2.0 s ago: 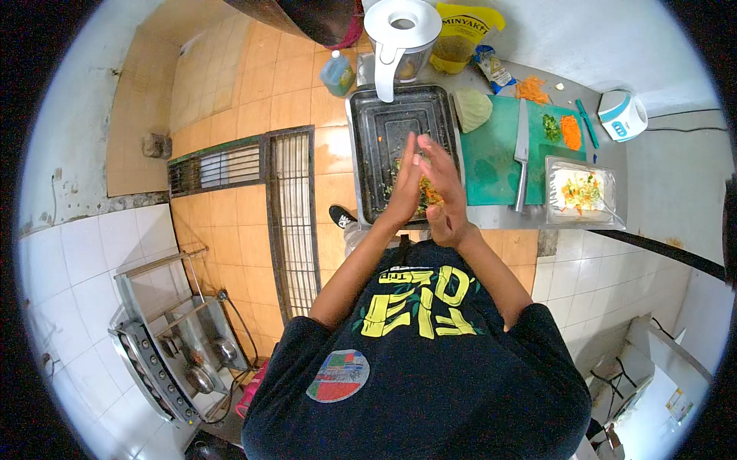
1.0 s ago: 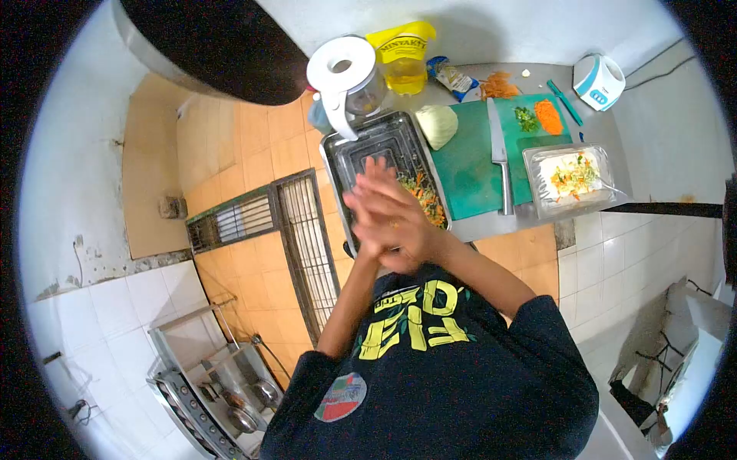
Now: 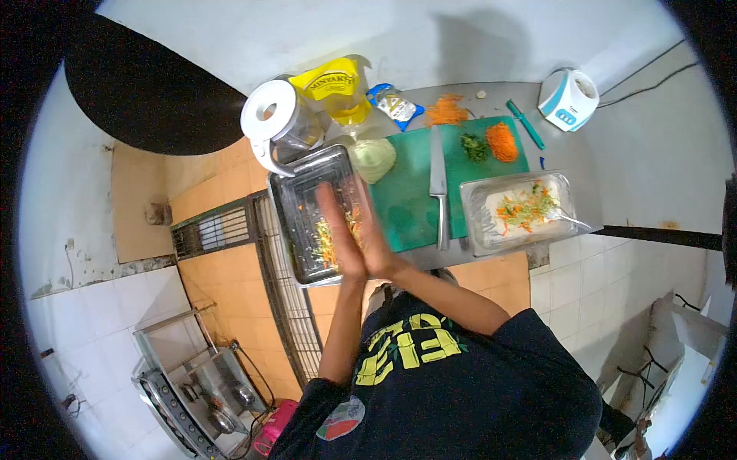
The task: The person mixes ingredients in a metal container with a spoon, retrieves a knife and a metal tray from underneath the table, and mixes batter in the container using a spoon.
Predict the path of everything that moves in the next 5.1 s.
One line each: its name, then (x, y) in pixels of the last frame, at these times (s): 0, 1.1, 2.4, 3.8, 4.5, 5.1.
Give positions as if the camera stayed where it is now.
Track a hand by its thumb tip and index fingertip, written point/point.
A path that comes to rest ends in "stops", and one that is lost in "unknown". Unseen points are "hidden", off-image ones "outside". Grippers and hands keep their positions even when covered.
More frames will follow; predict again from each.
rectangular metal batter container: (519, 212) (519, 212) (522, 217) (542, 220) (549, 217) (545, 213)
metal spoon: (570, 219) (570, 219) (561, 212) (548, 225) (546, 225) (537, 222)
left hand: (333, 216)/(318, 188) (470, 237)/(458, 226) (483, 217)/(468, 203) (515, 219)/(500, 207) (523, 226)/(507, 218) (518, 215)/(506, 207)
right hand: (354, 228)/(350, 185) (586, 227)/(587, 211) (576, 212)/(570, 210) (568, 233)/(562, 226) (566, 227)/(560, 221) (562, 226)/(556, 218)

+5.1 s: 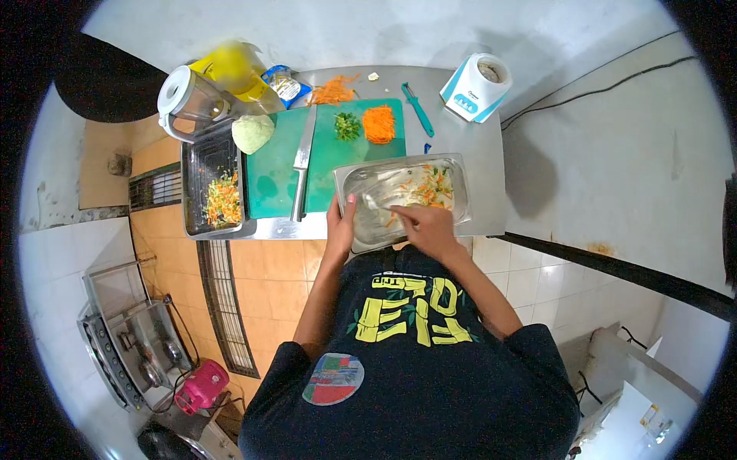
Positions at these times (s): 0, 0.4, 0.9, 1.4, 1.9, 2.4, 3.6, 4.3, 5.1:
rectangular metal batter container: (402, 200) (400, 197) (398, 197) (399, 199) (397, 200) (397, 195) (399, 192) (396, 191) (396, 173)
metal spoon: (380, 206) (405, 212) (434, 199) (387, 222) (444, 205) (433, 206) (418, 197) (451, 193) (447, 202)
left hand: (352, 195)/(351, 186) (349, 189)/(348, 180) (353, 194)/(347, 184) (353, 196)/(348, 185) (352, 193)/(345, 183) (351, 193)/(336, 178) (356, 217)/(338, 178) (347, 210)/(336, 181) (342, 158)/(343, 153)
right hand: (410, 214)/(403, 205) (431, 224)/(422, 217) (453, 208)/(446, 199) (417, 230)/(406, 222) (457, 216)/(454, 207) (454, 210)/(449, 201) (436, 207)/(430, 196) (471, 197)/(464, 193) (464, 203)/(458, 201)

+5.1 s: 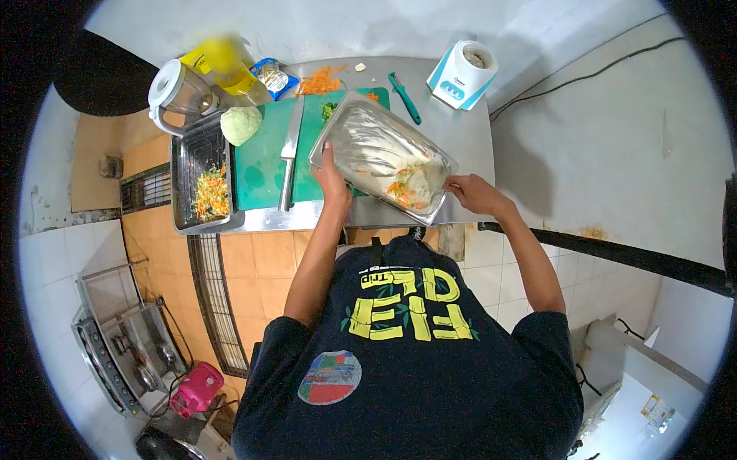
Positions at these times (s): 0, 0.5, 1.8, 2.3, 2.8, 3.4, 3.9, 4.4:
rectangular metal batter container: (382, 156) (382, 155) (377, 148) (379, 148) (381, 144) stops
metal spoon: (435, 187) (434, 171) (419, 186) (417, 164) (435, 165) (415, 169) (431, 154) (442, 164)
right hand: (453, 188)/(447, 186) (451, 185)/(447, 178) (437, 199)/(432, 187) (431, 177)/(427, 167) (449, 177)/(445, 166) (429, 185)/(421, 172) (441, 167)/(436, 156) (452, 179)/(446, 167)

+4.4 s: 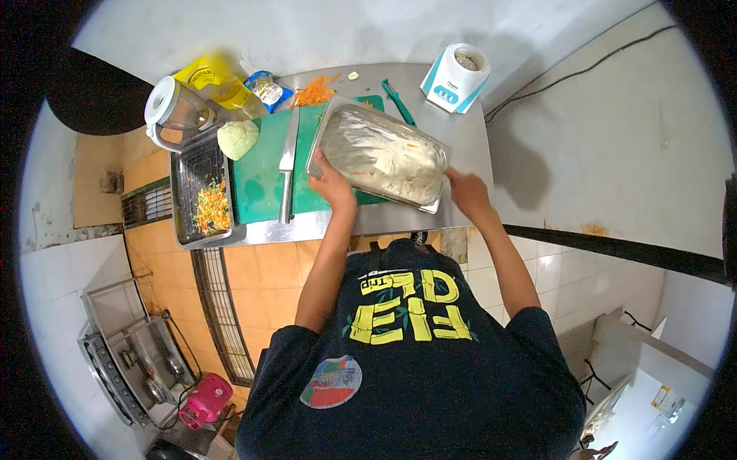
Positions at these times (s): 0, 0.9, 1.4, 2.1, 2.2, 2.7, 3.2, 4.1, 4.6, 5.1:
rectangular metal batter container: (380, 153) (369, 152) (368, 153) (361, 185) (355, 192) (308, 195) (283, 206) stops
metal spoon: (439, 169) (429, 180) (407, 176) (422, 198) (424, 197) (373, 147) (326, 152) (330, 156) (324, 156) (324, 157)
left hand: (317, 149)/(324, 148) (307, 152)/(315, 151) (307, 161)/(313, 159) (314, 184)/(317, 172) (309, 192)/(309, 178) (258, 236)/(267, 231) (249, 248)/(249, 242) (253, 239)/(255, 234) stops
right hand: (450, 184)/(443, 172) (440, 186)/(435, 178) (415, 186)/(410, 182) (439, 189)/(444, 187) (444, 189)/(448, 185) (455, 159)/(455, 151) (360, 187)/(350, 169) (364, 184)/(356, 181) (353, 183)/(350, 178) (353, 180)/(347, 175)

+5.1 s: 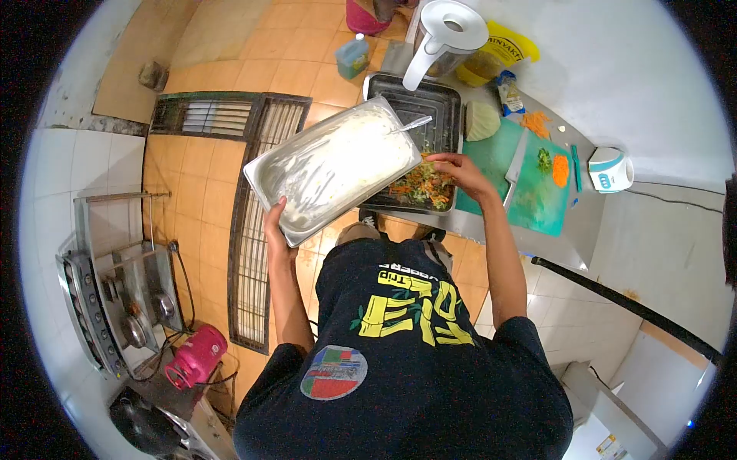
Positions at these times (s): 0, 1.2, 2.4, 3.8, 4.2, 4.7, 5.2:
rectangular metal batter container: (333, 168) (333, 174) (338, 176) (369, 187) (364, 189) (387, 192) (390, 186)
metal spoon: (410, 125) hidden (426, 134) (448, 186) (455, 209) (414, 202) (409, 190)
handful of shredded vegetables: (435, 168) (365, 130) (342, 160) hidden hidden hidden hidden
left hand: (280, 198)/(285, 188) (286, 199)/(295, 187) (291, 200)/(296, 188) (301, 206)/(304, 184) (284, 198)/(297, 167) (317, 215)/(317, 189) (318, 200)/(318, 176)
right hand: (433, 168)/(427, 159) (363, 138)/(356, 129) (347, 162)/(340, 152) (470, 200)/(479, 194) (478, 220)/(483, 216) (436, 224)/(442, 225) (433, 217)/(438, 215)

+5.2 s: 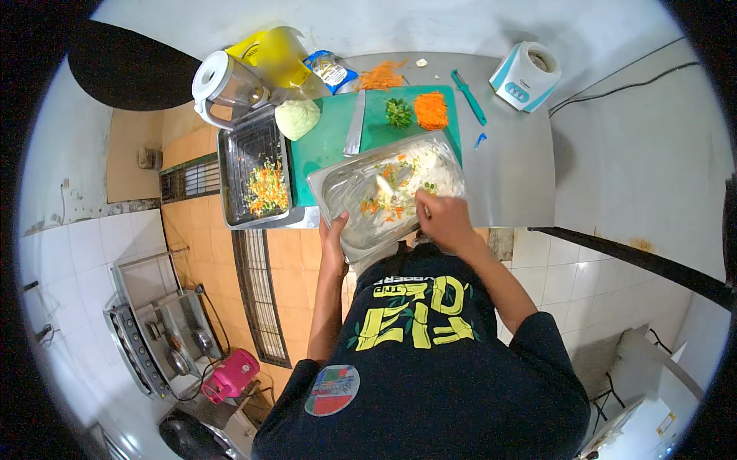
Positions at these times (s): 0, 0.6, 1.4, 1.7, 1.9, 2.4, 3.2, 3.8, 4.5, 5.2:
metal spoon: (400, 192) (434, 169) (428, 167) (401, 191) (406, 187) (401, 199) (436, 186) (383, 220) (379, 225) (401, 210)
left hand: (344, 213)/(339, 198) (340, 202)/(334, 185) (343, 199)/(330, 180) (345, 199)/(331, 179) (345, 203)/(330, 181) (354, 208)/(332, 182) (353, 214)/(331, 186) (349, 214)/(330, 185) (325, 215)/(320, 194) (329, 218)/(317, 195)
right hand: (420, 205)/(423, 204) (445, 182)/(448, 182) (439, 174)/(443, 173) (420, 198)/(424, 197) (424, 201)/(427, 200) (420, 208)/(424, 207) (446, 196)/(448, 196) (397, 222)/(400, 219) (403, 219)/(402, 218) (420, 211)/(423, 207)

